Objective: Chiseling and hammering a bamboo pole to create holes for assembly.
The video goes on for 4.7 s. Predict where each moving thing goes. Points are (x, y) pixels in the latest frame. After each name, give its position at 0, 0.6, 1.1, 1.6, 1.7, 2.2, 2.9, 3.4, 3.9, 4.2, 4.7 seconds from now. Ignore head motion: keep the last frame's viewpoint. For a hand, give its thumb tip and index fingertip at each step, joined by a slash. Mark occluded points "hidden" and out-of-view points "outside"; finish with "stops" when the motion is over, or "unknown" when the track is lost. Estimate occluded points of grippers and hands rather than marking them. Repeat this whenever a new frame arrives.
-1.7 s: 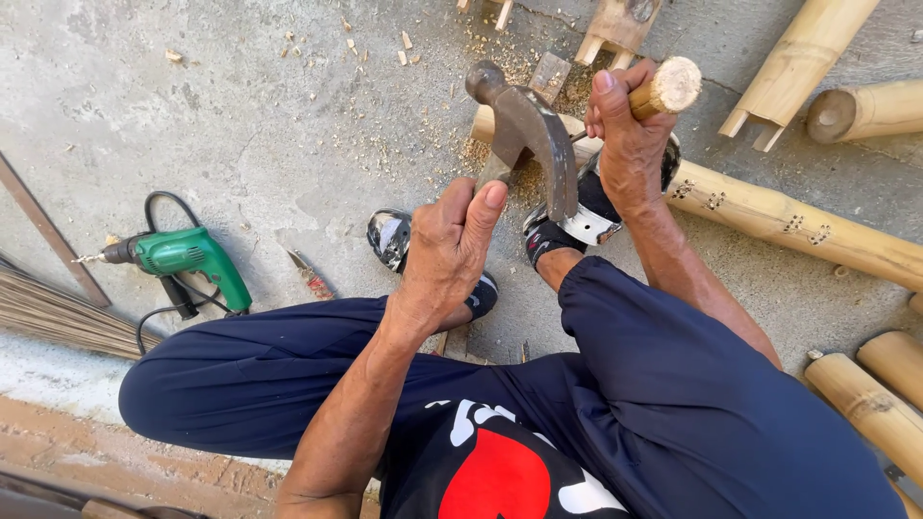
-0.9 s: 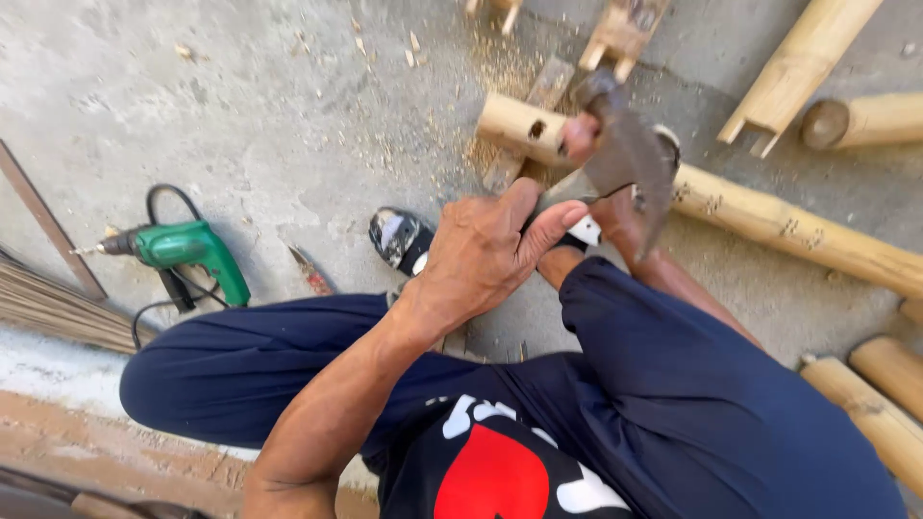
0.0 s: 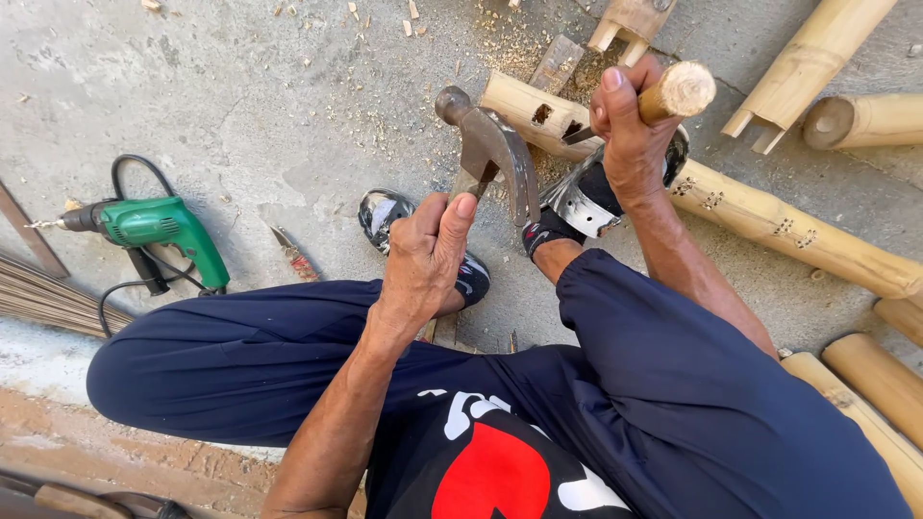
claw hammer: (476, 161) (473, 161) (476, 161) (478, 161) (479, 161) (497, 164) (491, 164) (492, 164) (493, 168) (517, 199) (531, 180)
wooden-handled chisel: (643, 110) (635, 111) (637, 113) (638, 117) (635, 119) (612, 128) (637, 119) (635, 120) (626, 130) (577, 166) (606, 136)
left hand: (468, 203)/(460, 235) (465, 204)/(460, 237) (467, 205)/(458, 238) (470, 206)/(461, 237) (471, 206)/(461, 238) (485, 209)/(474, 234) (481, 210)/(469, 238) (481, 209)/(471, 237) (482, 211)/(469, 240) (503, 238)/(481, 240) (515, 210)/(493, 225)
right hand: (614, 76)/(621, 99) (603, 85)/(613, 107) (602, 87)/(615, 106) (604, 88)/(615, 109) (601, 91)/(612, 113) (583, 100)/(592, 120) (607, 90)/(615, 111) (605, 92)/(614, 113) (593, 99)/(602, 120) (529, 153)/(544, 157) (539, 148)/(550, 149)

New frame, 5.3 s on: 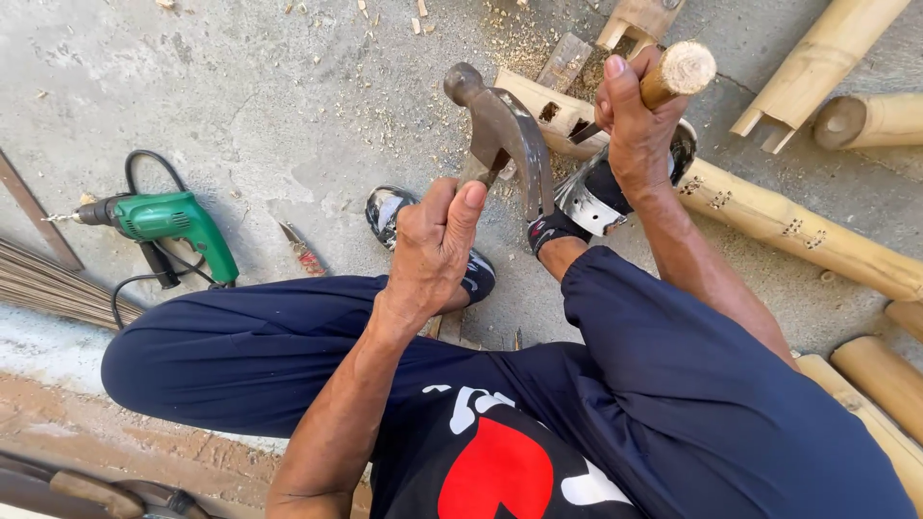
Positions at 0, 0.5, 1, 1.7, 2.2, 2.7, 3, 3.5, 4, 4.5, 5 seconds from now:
claw hammer: (486, 148) (534, 142) (613, 153) (553, 137) (551, 139) (595, 139) (633, 108) (607, 114) (663, 65) (604, 111) (540, 114)
wooden-handled chisel: (646, 95) (628, 109) (592, 122) (657, 82) (643, 97) (647, 99) (651, 92) (659, 81) (652, 74) (645, 66) (637, 58)
left hand: (475, 191)/(463, 222) (520, 191)/(495, 214) (593, 199)/(535, 197) (537, 178)/(503, 210) (535, 181)/(507, 210) (575, 185)/(531, 207) (617, 157)/(562, 167) (588, 150)/(543, 174) (628, 125)/(569, 141) (593, 133)/(553, 143) (526, 156)/(494, 191)
right hand: (616, 64)/(627, 92) (590, 90)/(597, 105) (551, 122)/(563, 133) (616, 60)/(623, 87) (601, 76)/(617, 107) (603, 92)/(610, 102) (596, 88)/(606, 110) (585, 77)/(590, 87) (594, 67)/(598, 94) (568, 92)/(584, 96) (599, 49)/(606, 74)

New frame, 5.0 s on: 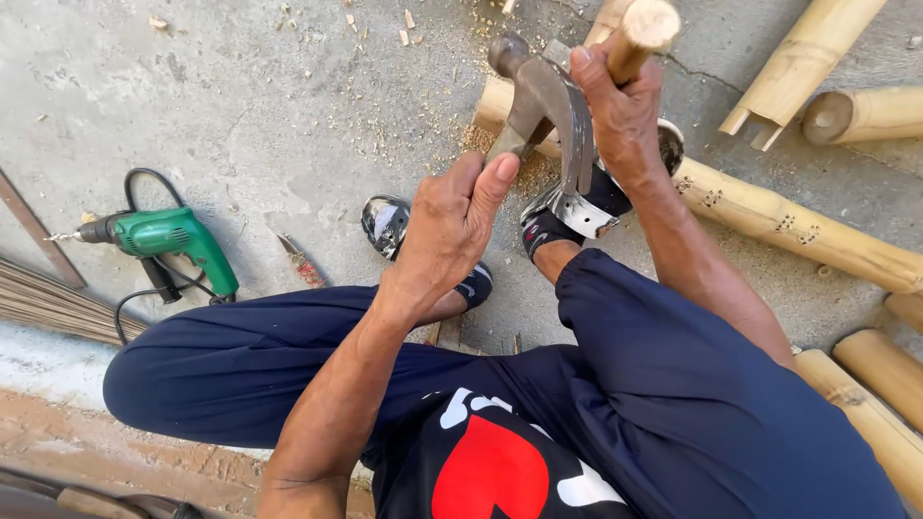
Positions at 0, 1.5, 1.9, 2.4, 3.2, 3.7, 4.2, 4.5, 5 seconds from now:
claw hammer: (524, 123) (565, 136) (547, 124) (610, 96) (578, 91) (530, 102) (627, 140) (603, 171) (531, 154)
wooden-handled chisel: (620, 63) (654, 88) (639, 81) (669, 76) (719, 67) (628, 107) (600, 136) (589, 154) (625, 107)
left hand: (510, 164)/(483, 198) (546, 180)/(510, 200) (531, 165)/(499, 196) (588, 144)/(541, 168) (551, 144)/(521, 176) (517, 142)/(486, 180) (611, 186)/(555, 184) (595, 210)/(540, 211) (516, 193)/(491, 211)
right hand: (583, 56)/(591, 80) (600, 81)/(615, 75) (598, 61)/(609, 84) (587, 73)/(594, 76) (700, 42)/(684, 76) (587, 92)/(593, 108) (563, 125)/(580, 144) (551, 142)/(573, 147) (585, 102)/(592, 124)

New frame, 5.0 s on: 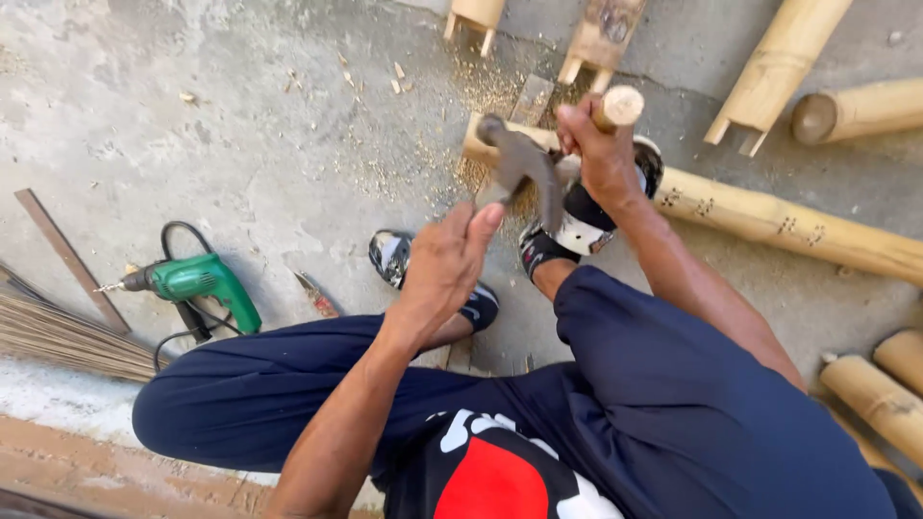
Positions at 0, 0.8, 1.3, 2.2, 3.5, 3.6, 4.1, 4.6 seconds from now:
claw hammer: (506, 176) (543, 177) (529, 167) (604, 145) (637, 147) (631, 139) (628, 192) (545, 200)
wooden-handled chisel: (601, 121) (610, 152) (596, 167) hidden (615, 177) (615, 176) (614, 164) (600, 180)
left hand: (495, 214)/(476, 233) (531, 221)/(497, 238) (517, 207)/(489, 233) (584, 185)/(539, 205) (625, 173)/(608, 129) (612, 171)/(573, 162) (644, 211)/(588, 171) (538, 219)/(496, 225)
right hand: (562, 121)/(571, 141) (564, 142)/(572, 159) (563, 143)/(570, 158) (582, 138)/(581, 130) (594, 153)/(590, 148) (572, 159)/(571, 157) (595, 151)/(591, 158) (575, 180)/(595, 156)

